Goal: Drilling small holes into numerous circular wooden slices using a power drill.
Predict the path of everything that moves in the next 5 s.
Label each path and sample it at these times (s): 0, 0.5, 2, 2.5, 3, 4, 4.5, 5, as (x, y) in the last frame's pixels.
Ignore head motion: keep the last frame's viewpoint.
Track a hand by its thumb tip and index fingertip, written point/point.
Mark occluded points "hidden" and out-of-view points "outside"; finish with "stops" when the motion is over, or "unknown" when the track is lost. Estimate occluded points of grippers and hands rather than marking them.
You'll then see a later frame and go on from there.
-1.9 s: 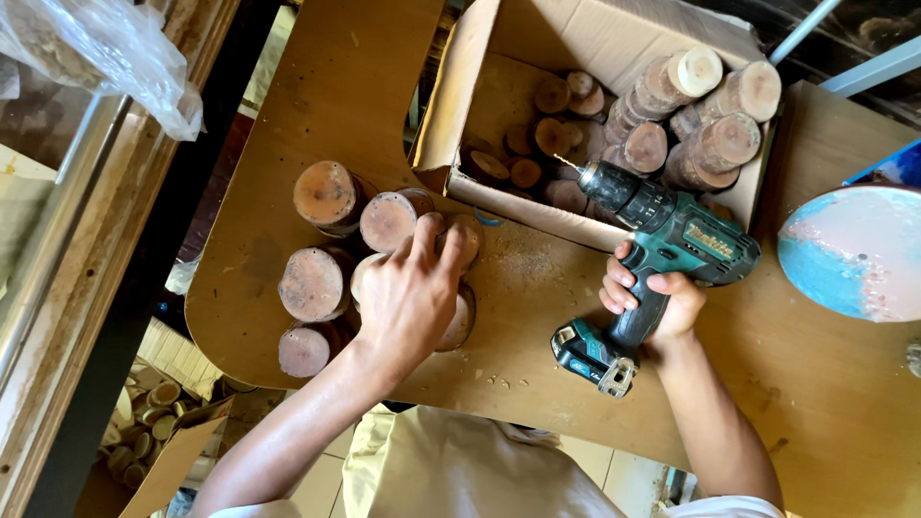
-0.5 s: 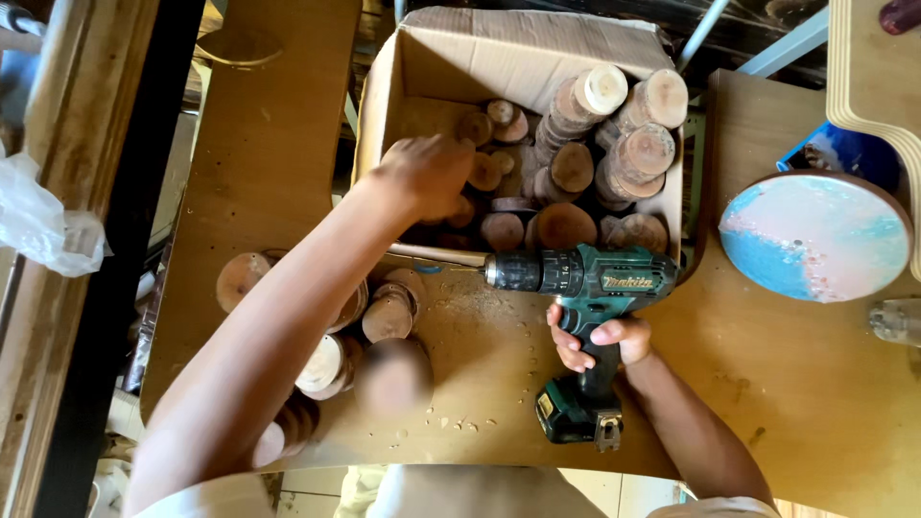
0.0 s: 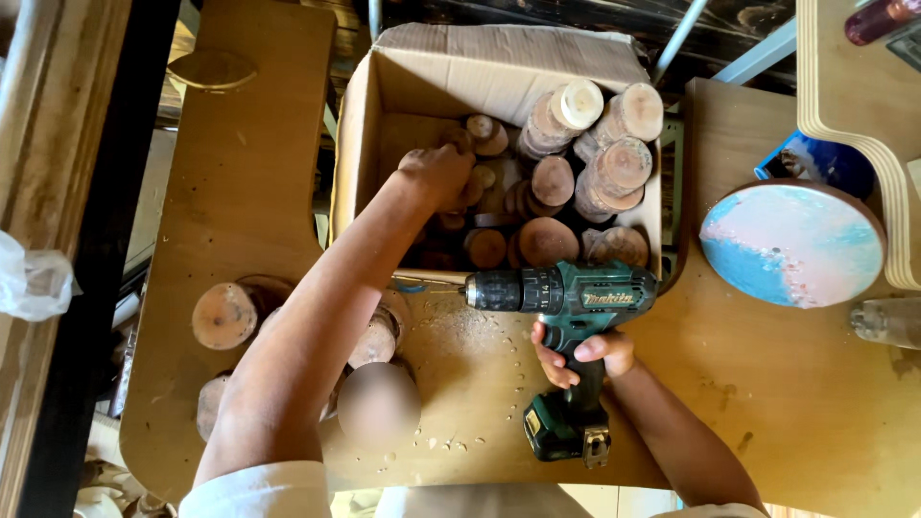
green Makita cordless drill: (578, 299) (577, 299) (579, 300) (582, 302) (583, 298) (580, 300) (583, 299) (642, 322)
wide round wood slice with bark edge: hidden hidden (449, 231) (436, 249) (448, 256) (442, 241) (432, 241) (451, 244)
left hand: (466, 199)/(462, 169) (479, 181)/(473, 134) (445, 249)/(430, 203) (458, 264)/(441, 197) (441, 237)/(451, 214) (401, 233)/(465, 224) (398, 243)/(446, 218) (418, 246)/(463, 223)
right hand: (584, 359)/(535, 337) (583, 358)/(536, 338) (585, 351)/(544, 336) (586, 354)/(544, 338) (590, 354)/(539, 333) (587, 355)/(538, 335) (582, 359)/(539, 331) (618, 386)/(583, 340)

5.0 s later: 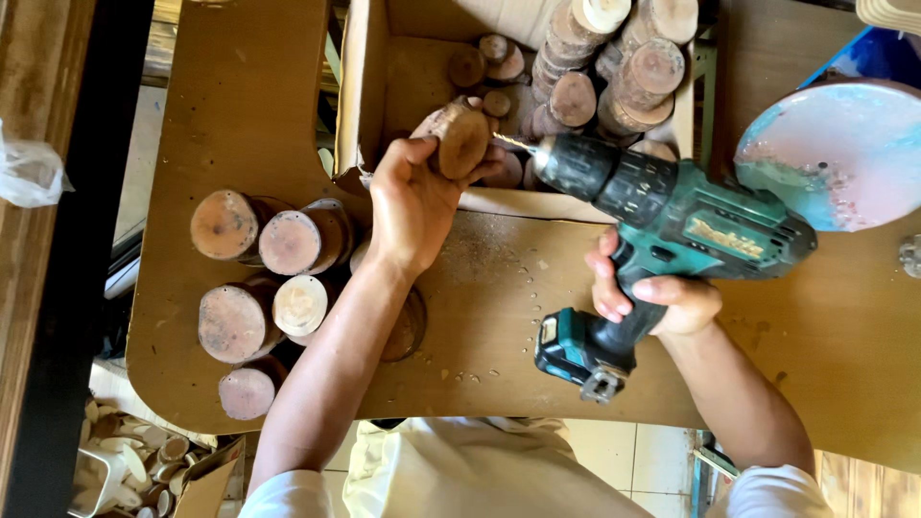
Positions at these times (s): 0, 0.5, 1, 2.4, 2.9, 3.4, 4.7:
green Makita cordless drill: (669, 223) (651, 197) (649, 202) (647, 211) (646, 221) (643, 218) (640, 198)
left hand: (423, 140)/(472, 117) (440, 147)/(474, 106) (469, 168)/(482, 111) (467, 166)/(478, 124) (469, 168)/(482, 137) (468, 169)/(480, 140) (458, 171)/(459, 125)
right hand: (640, 296)/(603, 248) (627, 272)/(587, 230) (624, 272)/(585, 231) (615, 281)/(583, 238) (611, 284)/(581, 242) (609, 283)/(581, 239) (613, 267)/(586, 235)

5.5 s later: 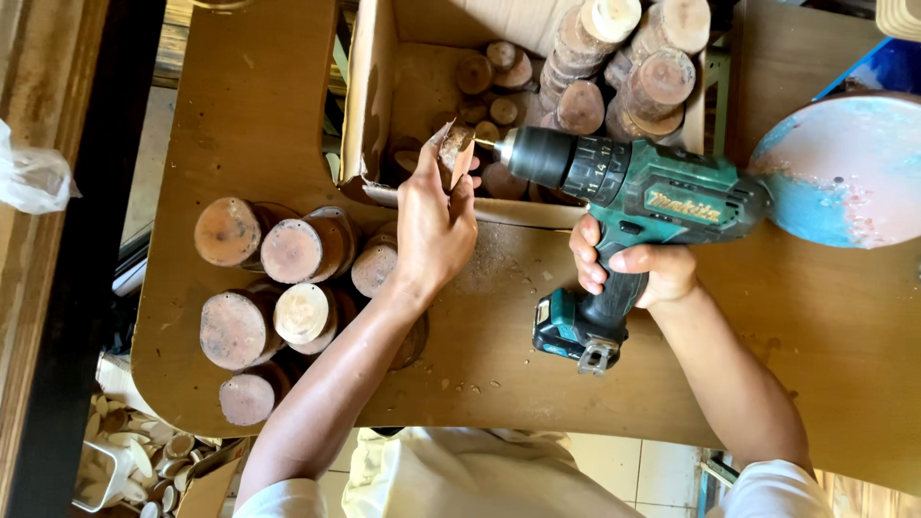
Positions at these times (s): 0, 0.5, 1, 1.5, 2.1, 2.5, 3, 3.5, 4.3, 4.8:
left hand: (460, 184)/(457, 140) (462, 182)/(451, 127) (462, 178)/(451, 129) (466, 179)/(447, 124) (471, 181)/(450, 127) (469, 182)/(448, 126) (467, 184)/(446, 129) (467, 184)/(449, 133) (468, 186)/(455, 161) (478, 185)/(462, 162)

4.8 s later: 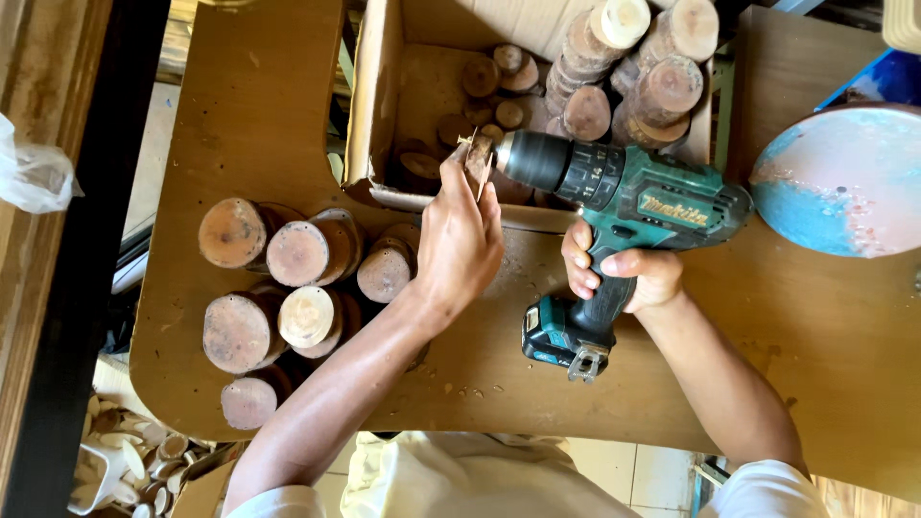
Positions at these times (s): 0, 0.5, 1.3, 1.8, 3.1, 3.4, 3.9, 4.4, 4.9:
green Makita cordless drill: (633, 201) (635, 206) (635, 206) (633, 206) (633, 209) (629, 204) (630, 206) (630, 214) (620, 258)
wide round wood slice with bark edge: (478, 163) (473, 161) (475, 162) (475, 162) (372, 186) (316, 273) (385, 341) stops
left hand: (486, 190)/(470, 166) (476, 189)/(456, 135) (478, 187)/(462, 142) (478, 189)/(462, 143) (381, 201)/(358, 138) (364, 318)/(311, 218) (430, 361)/(363, 311) (427, 364)/(358, 308) (415, 212)/(395, 145)
right hand: (607, 274)/(582, 244) (608, 279)/(581, 248) (610, 279)/(583, 249) (607, 279)/(581, 248) (621, 259)/(583, 236) (618, 255)/(583, 232) (621, 256)/(584, 233) (625, 275)/(581, 237) (641, 318)/(583, 299)

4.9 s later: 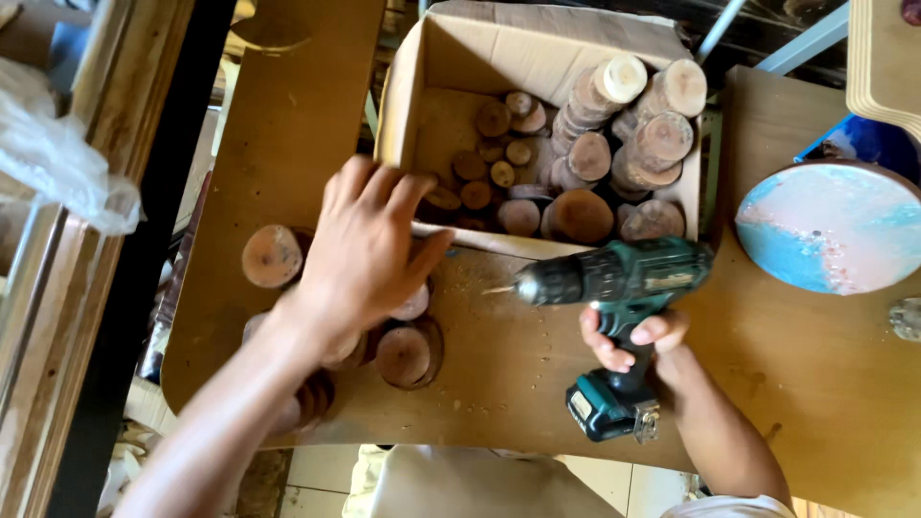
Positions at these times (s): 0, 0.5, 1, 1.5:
small dark round wood slice: (492, 118) (497, 115) (495, 110) (546, 99)
left hand: (442, 243)/(429, 185) (484, 139)/(472, 121) (493, 123)/(488, 105) (550, 119)/(551, 66)
right hand: (641, 344)/(588, 324) (625, 332)/(572, 320) (626, 332)/(570, 321) (618, 325)/(571, 315)

